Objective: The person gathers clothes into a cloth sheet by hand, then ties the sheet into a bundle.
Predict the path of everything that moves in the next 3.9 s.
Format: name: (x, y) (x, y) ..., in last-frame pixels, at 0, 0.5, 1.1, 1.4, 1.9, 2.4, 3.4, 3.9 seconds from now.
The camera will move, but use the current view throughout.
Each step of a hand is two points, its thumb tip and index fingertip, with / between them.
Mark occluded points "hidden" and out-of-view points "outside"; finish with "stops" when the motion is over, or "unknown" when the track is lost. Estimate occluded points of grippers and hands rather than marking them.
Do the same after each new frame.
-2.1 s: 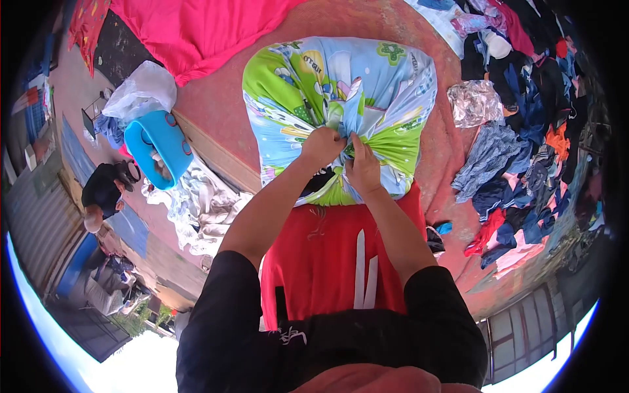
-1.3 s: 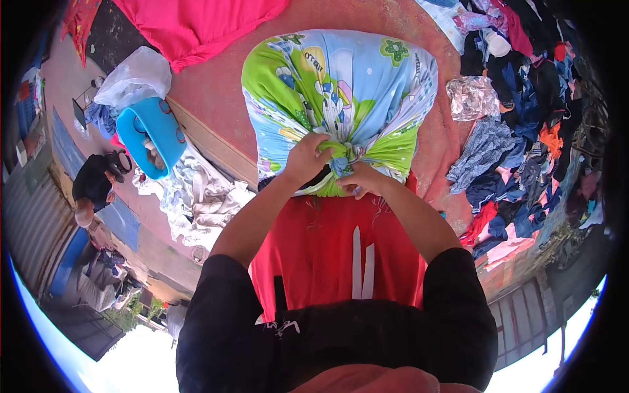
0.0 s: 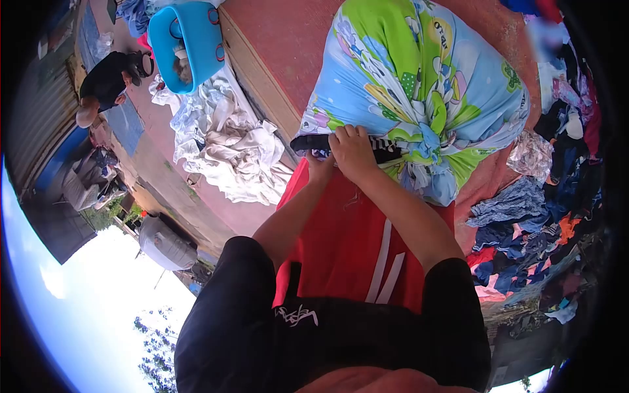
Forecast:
green and blue cartoon-print cloth bundle: (418, 98) (393, 92) (410, 100) (417, 103) (424, 94) (411, 84) (375, 251) hidden
left hand: (335, 153)/(314, 149) (341, 136)/(339, 127) (307, 137)/(306, 133) (328, 158)/(313, 133) (385, 189)/(382, 180) (418, 168)/(393, 154) (319, 299)/(327, 287) (102, 374)/(91, 375)
right hand: (338, 146)/(338, 141) (304, 134)/(306, 133) (388, 149)/(390, 143) (466, 158)/(470, 154) (474, 127)/(476, 116) (467, 126)/(468, 100) (407, 351)/(432, 340) unknown

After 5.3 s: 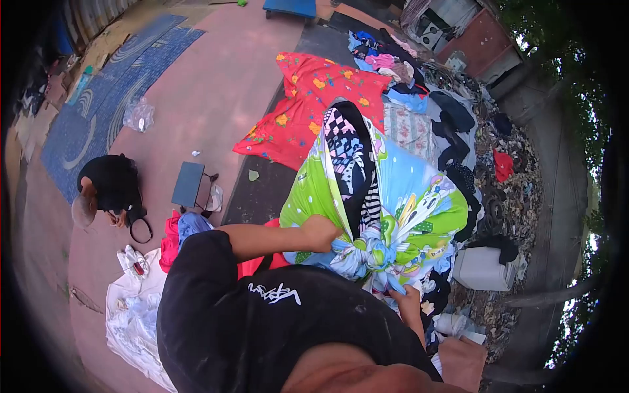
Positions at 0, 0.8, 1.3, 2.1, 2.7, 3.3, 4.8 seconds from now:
green and blue cartoon-print cloth bundle: (371, 201) (349, 88) (353, 59) (369, 29) (367, 15) (371, 6) outside
left hand: (327, 244)/(330, 238) (322, 64)/(321, 62) (334, 25)/(334, 24) (351, 1)/(352, 2) outside outside outside
right hand: (391, 291)/(395, 294) (366, 82)/(368, 84) (367, 41)/(370, 44) (375, 10)/(377, 12) (379, 1)/(379, 2) outside outside

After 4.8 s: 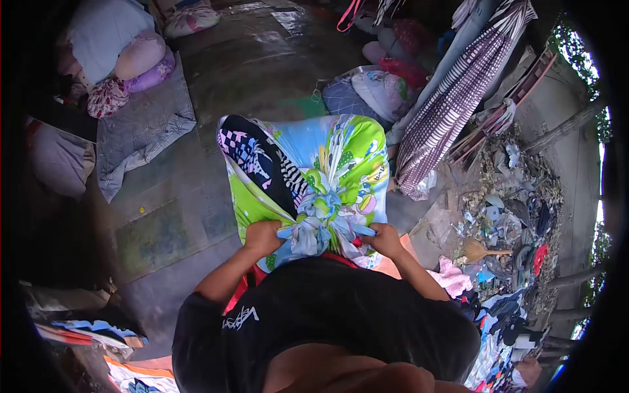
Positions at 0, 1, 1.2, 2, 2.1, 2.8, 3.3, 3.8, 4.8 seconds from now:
green and blue cartoon-print cloth bundle: (310, 187) (284, 72) (288, 61) (326, 35) (330, 34) (342, 37) (365, 48) (365, 48) hidden
left hand: (284, 239)/(279, 232) (248, 60)/(248, 59) (259, 41)/(259, 41) (301, 5)/(301, 5) (304, 4)/(305, 4) (334, 5)/(335, 5) (335, 10)/(335, 11) (337, 19)/(336, 20) (336, 50)/(337, 51)
right hand: (362, 239)/(368, 236) (294, 52)/(299, 53) (298, 44)/(303, 46) (324, 8)/(329, 11) (325, 7)/(330, 10) (347, 14)/(350, 18) (353, 31)/(354, 33) (321, 30)/(319, 30) (266, 43)/(263, 46)

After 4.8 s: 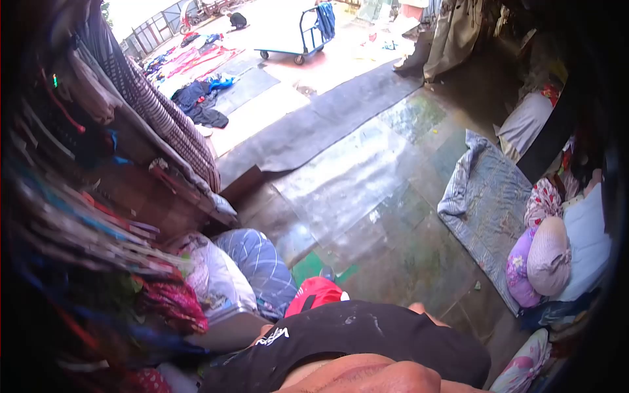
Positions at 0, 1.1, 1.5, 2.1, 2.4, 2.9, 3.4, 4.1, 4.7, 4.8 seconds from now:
left hand: (281, 320)/(279, 321) (294, 159)/(294, 162) (288, 115)/(288, 116) (262, 84)/(262, 85) (253, 69)/(254, 70) (227, 57)/(227, 58) (221, 49)/(222, 49) (205, 44)/(206, 45) (196, 40)/(196, 41) (195, 40)/(195, 40)
right hand: (406, 316)/(408, 312) (385, 113)/(385, 113) (366, 102)/(365, 102) (318, 65)/(318, 65) (291, 41)/(291, 42) (272, 40)/(272, 41) (257, 33)/(257, 34) (237, 29)/(237, 30) (221, 28)/(221, 28) (217, 25)/(217, 25)

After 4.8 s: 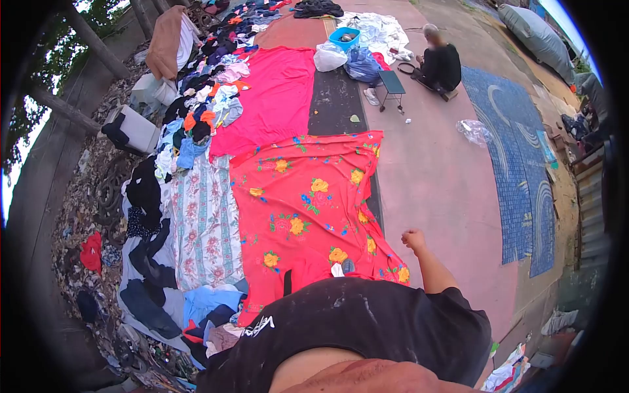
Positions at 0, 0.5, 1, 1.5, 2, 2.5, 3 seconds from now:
left hand: (269, 307)/(269, 309) (258, 167)/(258, 168) (266, 99)/(266, 100) (282, 57)/(283, 58) (280, 45)/(280, 46) stops
right hand: (404, 235)/(403, 237) (379, 174)/(378, 176) (363, 92)/(363, 92) (360, 39)/(360, 39) (354, 42)/(355, 44) (352, 47)/(353, 48) (360, 53)/(360, 55)

